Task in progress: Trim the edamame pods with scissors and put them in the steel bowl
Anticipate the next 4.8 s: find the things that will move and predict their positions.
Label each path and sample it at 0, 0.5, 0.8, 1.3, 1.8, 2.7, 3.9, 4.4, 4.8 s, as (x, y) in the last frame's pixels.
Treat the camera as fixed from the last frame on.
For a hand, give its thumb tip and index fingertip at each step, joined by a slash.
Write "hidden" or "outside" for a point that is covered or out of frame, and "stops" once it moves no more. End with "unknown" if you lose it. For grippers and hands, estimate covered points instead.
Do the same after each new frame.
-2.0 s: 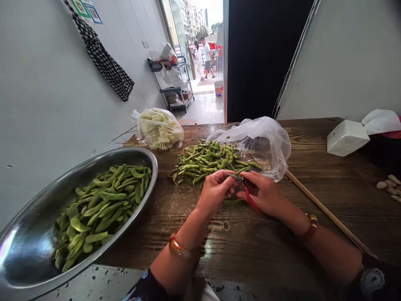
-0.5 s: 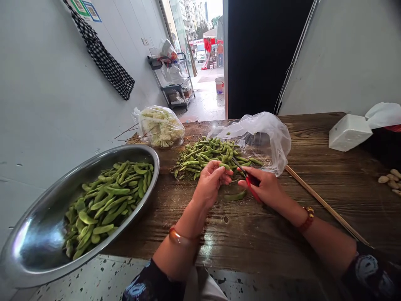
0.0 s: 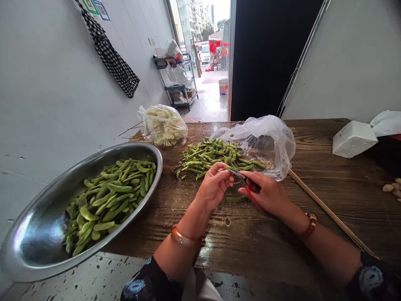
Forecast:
red-handled scissors: (247, 185) (248, 182) (247, 184) (248, 185) (247, 185) (256, 175) (249, 185) (249, 185) (250, 182)
green edamame pod: (229, 171) (238, 175) (236, 174) (237, 176) (236, 176) hidden hidden hidden hidden
green edamame pod: (236, 199) (236, 199) (236, 199) (236, 199) (236, 199) (236, 187) (237, 188) (237, 188) (227, 169)
left hand: (232, 172)/(227, 168) (243, 175)/(241, 176) (241, 174)/(239, 173) (246, 178)/(243, 179) (242, 177)/(239, 180) (242, 189)/(238, 189) (244, 176)/(242, 186) (245, 178)/(241, 184) (229, 166)/(225, 167)
right hand: (240, 191)/(239, 174) (242, 187)/(241, 172) (240, 189)/(240, 172) (240, 191)/(238, 175) (241, 191)/(238, 177) (247, 176)/(246, 166) (240, 190)/(239, 174) (240, 188)/(237, 181) (241, 183)/(241, 173)

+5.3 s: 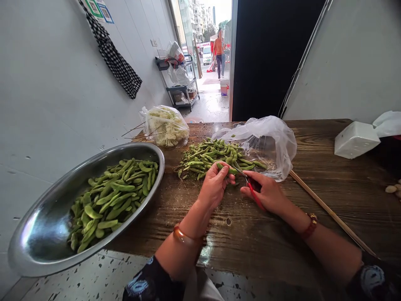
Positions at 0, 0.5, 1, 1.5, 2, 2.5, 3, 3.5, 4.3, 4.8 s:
red-handled scissors: (249, 183) (250, 183) (257, 177) (256, 177) (251, 183) (249, 182) (251, 184) (248, 182) (255, 181) (257, 180)
green edamame pod: (227, 170) (231, 171) (218, 169) hidden hidden hidden hidden hidden hidden hidden
green edamame pod: hidden hidden hidden (230, 178) (232, 174) (237, 184) (236, 181) (219, 169) (220, 165) hidden
left hand: (231, 167)/(228, 167) (233, 167)/(231, 168) (216, 162)/(214, 163) (230, 180)/(230, 178) (236, 172)/(231, 171) (244, 176)/(239, 178) (240, 173)/(235, 174) (228, 166)/(223, 165) (219, 164)/(216, 164) (225, 187)/(225, 183)
right hand: (241, 188)/(240, 175) (242, 186)/(241, 174) (247, 178)/(245, 171) (247, 178)/(245, 171) (242, 184)/(240, 174) (242, 186)/(240, 176) (242, 184)/(239, 178) (240, 187)/(239, 176) (245, 181)/(243, 173) (247, 179)/(245, 171)

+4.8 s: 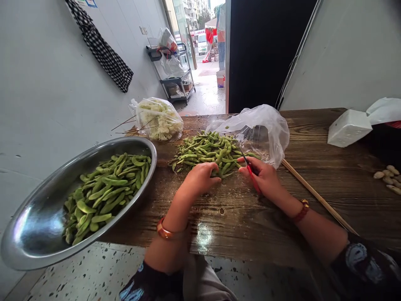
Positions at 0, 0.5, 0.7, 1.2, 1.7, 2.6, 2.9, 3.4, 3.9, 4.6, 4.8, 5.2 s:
red-handled scissors: (249, 171) (248, 169) (245, 173) (241, 177) (240, 177) (242, 177) (240, 177) (241, 177) (247, 172) (245, 172) (244, 172) (241, 176)
green edamame pod: (216, 174) (210, 164) (208, 159) (219, 168) (218, 167) (215, 163) (218, 165) (219, 167) (206, 160) hidden hidden hidden
green edamame pod: hidden hidden hidden hidden hidden hidden hidden hidden hidden (215, 165) (207, 161) (218, 165)
left hand: (219, 179)/(219, 175) (221, 162)/(220, 165) (219, 158)/(218, 160) (235, 168)/(231, 171) (232, 167)/(228, 170) (224, 162)/(220, 161) (230, 166)/(225, 165) (232, 167)/(227, 167) (215, 157)/(212, 158) (216, 165)/(217, 165) (219, 159)/(215, 160) (224, 161)/(224, 162)
right hand: (239, 170)/(238, 163) (238, 172)/(237, 163) (235, 176)/(234, 166) (233, 183)/(232, 171) (232, 182)/(230, 173) (233, 178)/(233, 169) (232, 182)/(232, 169) (233, 182)/(231, 171) (238, 172)/(236, 165) (237, 173)/(235, 166) (235, 174)/(234, 167) (233, 180)/(231, 169)

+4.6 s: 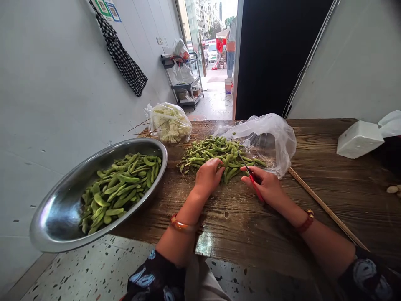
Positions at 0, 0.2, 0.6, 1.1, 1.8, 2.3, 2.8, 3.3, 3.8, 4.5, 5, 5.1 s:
green edamame pod: (221, 168) (215, 164) (225, 168) (224, 169) (224, 171) (216, 164) (223, 169) (210, 168) hidden hidden hidden hidden
green edamame pod: hidden hidden hidden hidden hidden hidden hidden hidden hidden (227, 174) (219, 165) (222, 167)
left hand: (223, 169)/(223, 168) (226, 163)/(222, 164) (230, 165)/(230, 166) (238, 170)/(235, 171) (239, 173)/(234, 173) (230, 164)/(224, 165) (237, 170)/(231, 171) (214, 156)/(210, 160) (222, 173)/(220, 172) (227, 178)/(228, 172) (231, 166)/(231, 167) (235, 169)/(235, 169)
right hand: (243, 177)/(241, 170) (241, 178)/(240, 171) (238, 184)/(237, 173) (239, 184)/(238, 173) (238, 186)/(237, 180) (238, 184)/(238, 173) (240, 183)/(239, 173) (242, 178)/(241, 171) (242, 179)/(241, 170) (241, 179)/(241, 170) stops

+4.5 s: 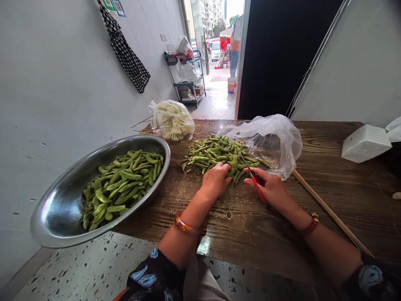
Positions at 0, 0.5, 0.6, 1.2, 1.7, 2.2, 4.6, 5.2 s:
red-handled scissors: (254, 179) (252, 180) (251, 179) (250, 183) (250, 182) (252, 179) hidden (245, 198)
green edamame pod: (230, 173) (224, 165) (226, 167) (233, 176) (230, 173) (225, 165) hidden hidden
left hand: (230, 177)/(231, 172) (236, 166)/(235, 167) (240, 169)/(239, 169) (244, 178)/(248, 177) (240, 176)/(239, 179) (228, 160)/(222, 161) (237, 190)/(231, 184) (221, 203)/(218, 195)
right hand: (245, 179)/(245, 170) (244, 181)/(244, 170) (244, 182)/(243, 170) (242, 187)/(241, 173) (243, 185)/(240, 180) (244, 180)/(243, 171) unknown

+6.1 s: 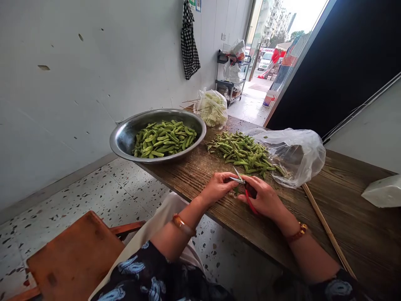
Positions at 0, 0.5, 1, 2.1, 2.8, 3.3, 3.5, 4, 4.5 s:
red-handled scissors: (246, 188) (245, 188) (248, 186) (246, 187) (264, 178) (265, 176) (265, 178) (254, 179) (251, 183)
green edamame pod: (236, 186) (236, 187) (235, 183) (230, 177) (235, 179) hidden hidden hidden hidden
left hand: (242, 184)/(243, 182) (241, 184)/(241, 183) (239, 179)/(235, 179) (238, 177)/(233, 177) (243, 170)/(242, 173) (251, 181)/(251, 182) (244, 174)/(240, 175) (242, 173)/(240, 173) (242, 175)/(241, 177)
right hand: (239, 196)/(239, 177) (240, 195)/(238, 179) (241, 191)/(241, 177) (240, 192)/(241, 179) (256, 175)/(257, 167) (258, 174)/(258, 166) (258, 174)/(259, 166) (248, 183)/(250, 171) (244, 188)/(245, 175)

